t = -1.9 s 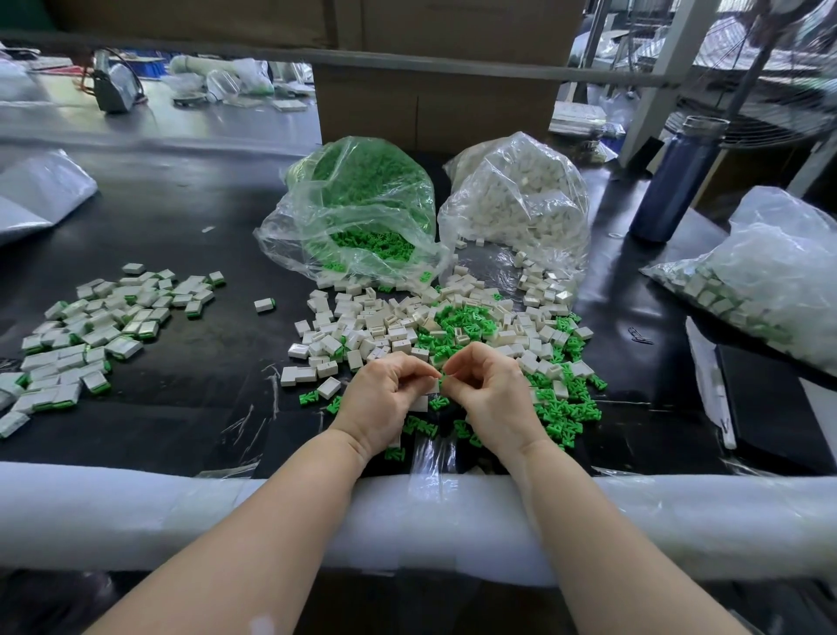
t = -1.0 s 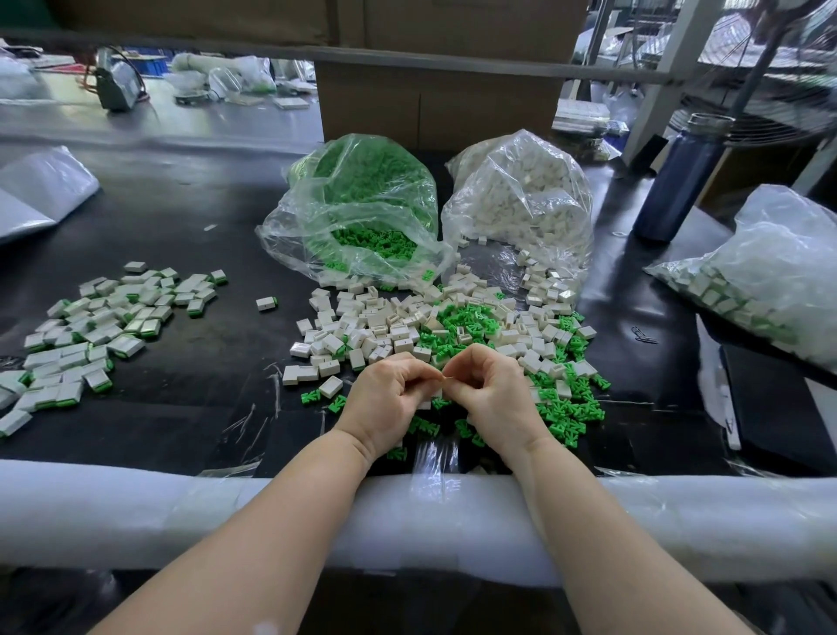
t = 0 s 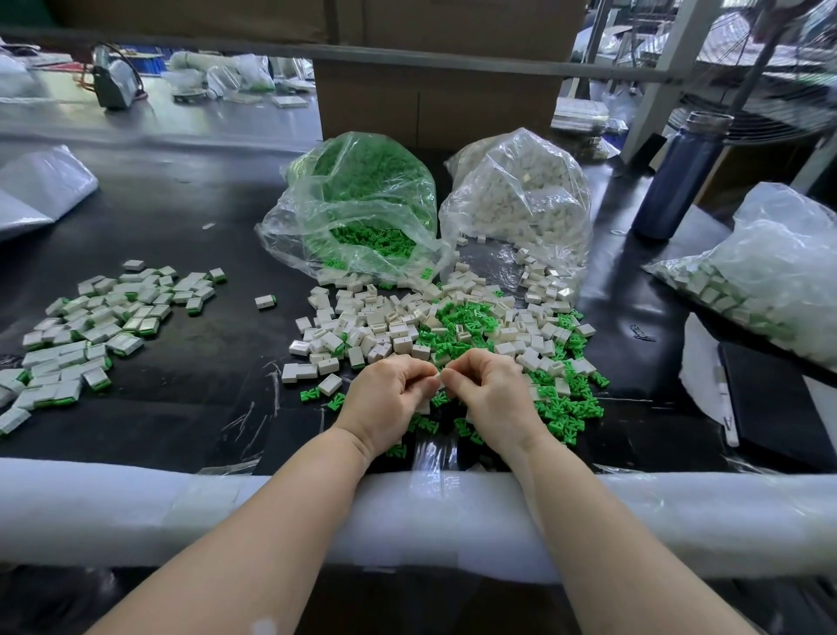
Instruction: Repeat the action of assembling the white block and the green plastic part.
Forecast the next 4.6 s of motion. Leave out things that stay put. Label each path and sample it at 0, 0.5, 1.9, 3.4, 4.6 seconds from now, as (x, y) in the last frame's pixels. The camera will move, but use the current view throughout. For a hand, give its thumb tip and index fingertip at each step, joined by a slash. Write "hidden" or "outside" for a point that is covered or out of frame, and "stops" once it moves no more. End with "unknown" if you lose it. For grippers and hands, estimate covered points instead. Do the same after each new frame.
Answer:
left hand: (437, 380)/(441, 375) (437, 373)/(447, 369) (449, 387)/(456, 378) stops
right hand: (437, 369)/(441, 378) (433, 372)/(439, 374) (434, 370)/(425, 374) (429, 373)/(427, 382) (430, 371)/(429, 382)

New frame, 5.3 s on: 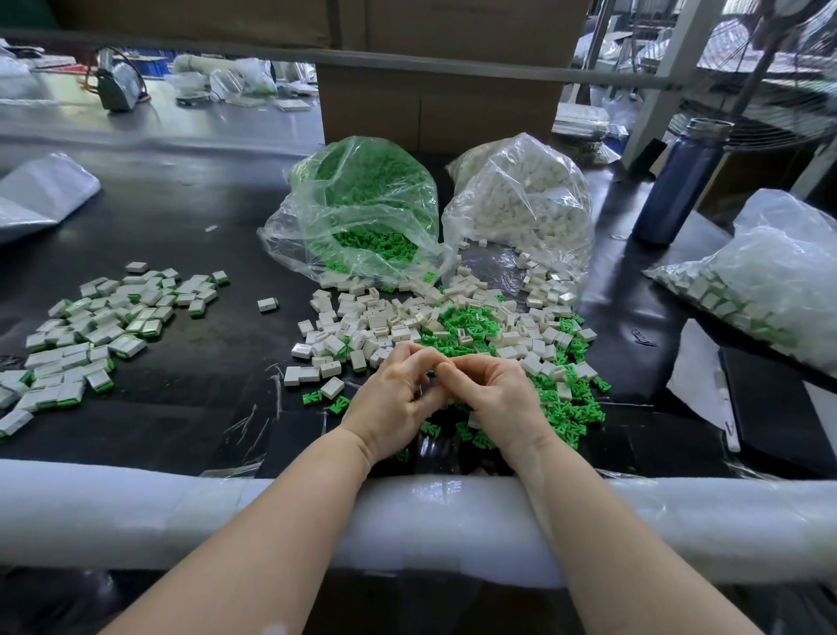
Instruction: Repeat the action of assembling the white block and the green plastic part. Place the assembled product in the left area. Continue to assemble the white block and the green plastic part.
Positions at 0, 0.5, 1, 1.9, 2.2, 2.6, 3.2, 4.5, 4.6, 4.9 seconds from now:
white block with green insert: hidden (441, 375) (422, 352) hidden hidden hidden hidden (336, 346) stops
small white block: hidden hidden (420, 408) (420, 408) (420, 408) (429, 401) (442, 390) (438, 374) stops
left hand: (451, 383)/(455, 374) (449, 377)/(450, 373) (425, 361)/(430, 346) (392, 352)/(385, 326) (414, 361)/(406, 347) (419, 384)/(424, 383) (442, 378)/(440, 362) (445, 371)/(440, 372) stops
right hand: (431, 364)/(427, 367) (444, 369)/(445, 371) (449, 361)/(453, 370) (441, 390)/(431, 384) (428, 395)/(426, 385) (433, 388)/(436, 386) (461, 357)/(457, 363) (450, 367)/(445, 366) (451, 369)/(445, 366) (449, 372)/(440, 371)

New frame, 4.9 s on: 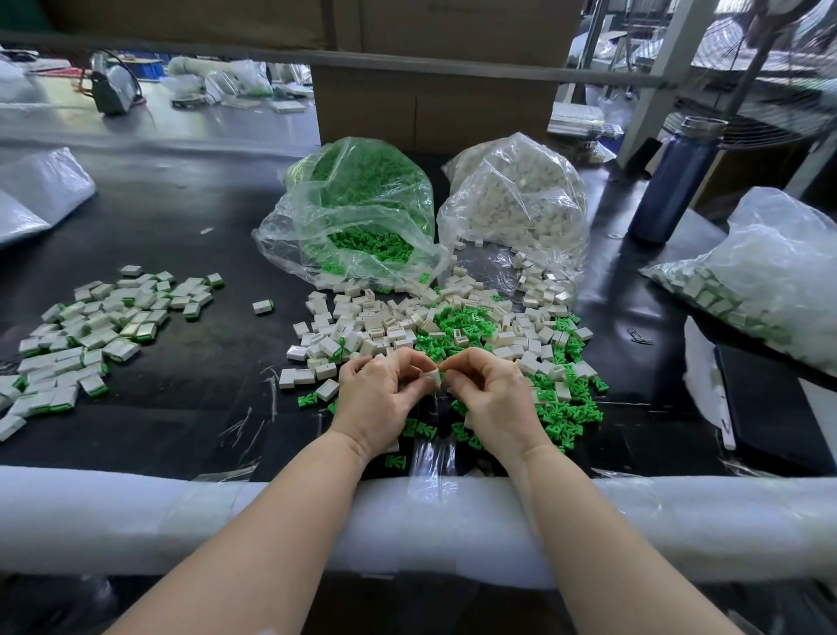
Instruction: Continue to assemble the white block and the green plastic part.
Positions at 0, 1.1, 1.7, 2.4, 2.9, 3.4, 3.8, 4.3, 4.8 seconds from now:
small green plastic part: (442, 376) (448, 375) (445, 379) (443, 373) (433, 391) (427, 369) (441, 372) (440, 383) (436, 375)
right hand: (445, 373)/(436, 372) (448, 369)/(451, 365) (443, 376)/(447, 370) (442, 367)/(446, 372) (438, 371)/(439, 382) (444, 369)/(444, 366) (446, 370)/(443, 374) (437, 377)/(439, 384) (435, 373)/(438, 375)

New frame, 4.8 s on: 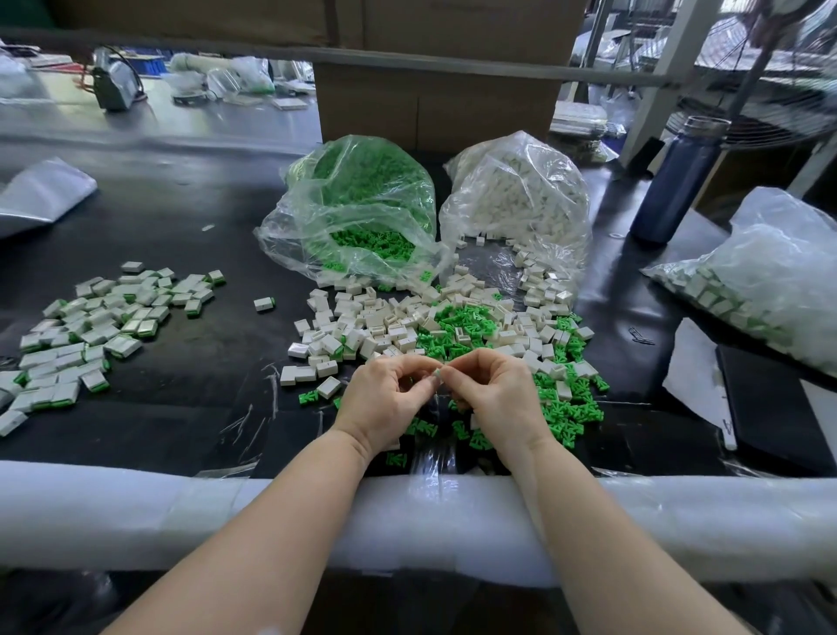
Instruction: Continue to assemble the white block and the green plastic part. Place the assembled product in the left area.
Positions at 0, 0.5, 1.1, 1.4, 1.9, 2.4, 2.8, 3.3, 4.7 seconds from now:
left hand: (442, 375)/(450, 369) (436, 377)/(441, 369) (444, 383)/(453, 374) (444, 388)/(453, 379) (445, 388)/(448, 377) (442, 379)/(441, 372) (445, 380)/(441, 373) (444, 380)/(444, 371) (393, 357)/(380, 334)
right hand: (436, 371)/(439, 373) (434, 365)/(434, 360) (429, 371)/(423, 368) (431, 376)/(425, 376) (432, 374)/(428, 376) (440, 368)/(436, 365) (439, 369)/(440, 373) (445, 362)/(440, 366) (423, 382)/(422, 370)

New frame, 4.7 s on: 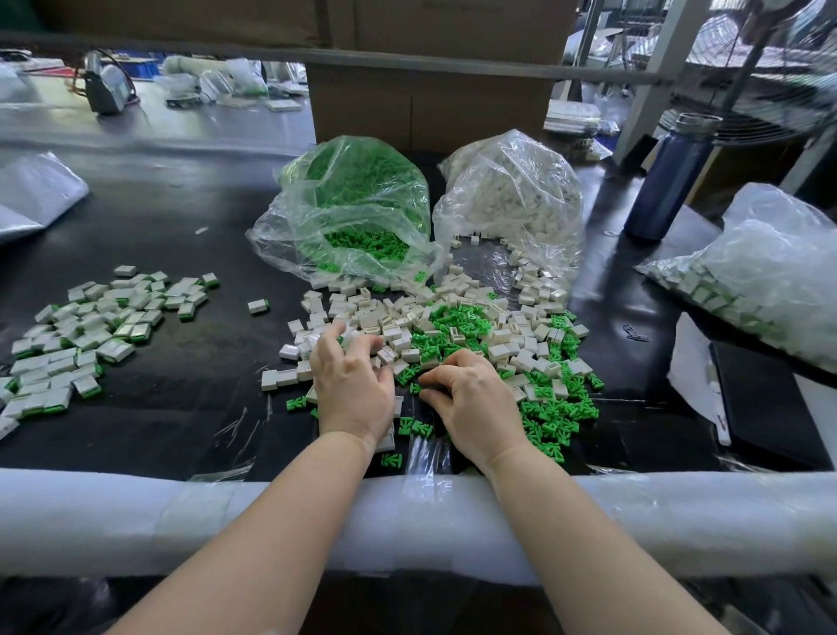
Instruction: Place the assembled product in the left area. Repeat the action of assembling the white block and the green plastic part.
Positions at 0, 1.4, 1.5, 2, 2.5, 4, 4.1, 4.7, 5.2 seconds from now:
small white block: (387, 355) (403, 371) (405, 372) (423, 371) (430, 376) (430, 378) (428, 380) (432, 376) (433, 375)
left hand: (387, 357)/(374, 334) (409, 366)/(404, 363) (411, 368)/(407, 366) (422, 366)/(423, 358) (433, 371)/(437, 363) (440, 380)/(440, 363) (442, 385)/(440, 362) (430, 371)/(432, 366) (432, 370)/(434, 363)
right hand: (417, 382)/(417, 370) (434, 375)/(433, 369) (434, 375)/(434, 369) (440, 369)/(442, 368) (439, 368)/(440, 366) (438, 377)/(440, 372) (439, 373)/(439, 369) (438, 366)/(437, 374) (437, 368)/(436, 375)

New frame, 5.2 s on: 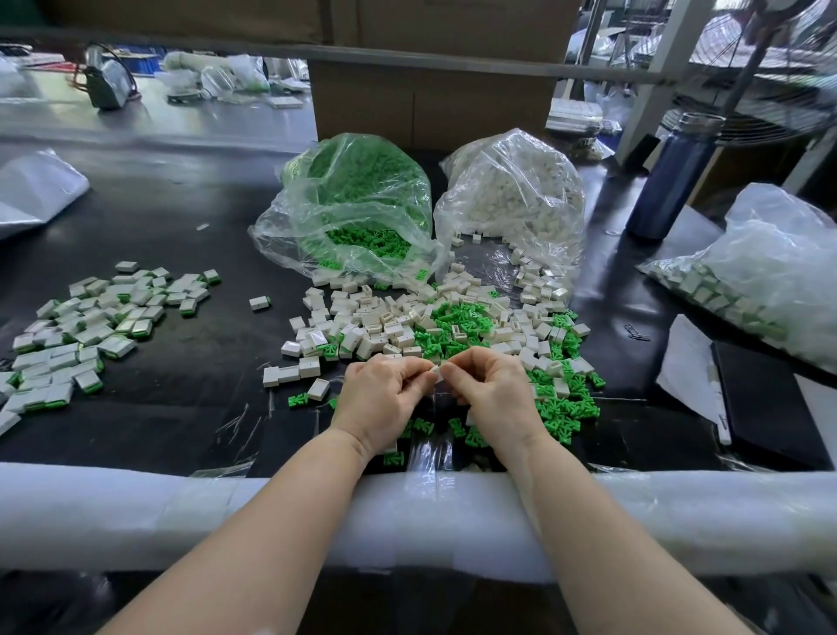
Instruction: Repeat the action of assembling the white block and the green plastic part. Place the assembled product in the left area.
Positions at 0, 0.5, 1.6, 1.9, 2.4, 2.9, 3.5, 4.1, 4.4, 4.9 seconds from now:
small white block: (435, 373) (422, 373) hidden hidden (431, 369) (436, 372) (384, 343) (349, 340) (332, 338) (306, 336)
small green plastic part: (439, 371) (429, 372) hidden hidden (434, 367) (437, 369) (389, 340) (353, 343) (335, 344) (307, 346)
left hand: (434, 368)/(436, 361) (437, 378)/(441, 378) (438, 385)/(447, 370) (437, 387)/(446, 372) (438, 371)/(440, 364) (442, 372)/(440, 368) (394, 344)/(399, 322) (367, 346)/(332, 322) (366, 346)/(349, 328) (391, 354)/(386, 339)
right hand: (439, 366)/(438, 373) (432, 375)/(434, 376) (427, 373)/(416, 374) (428, 375)/(418, 376) (436, 358)/(429, 352) (439, 366)/(440, 371) (437, 368)/(441, 371) (438, 370)/(441, 376) (435, 373)/(435, 374) (448, 364)/(434, 357)

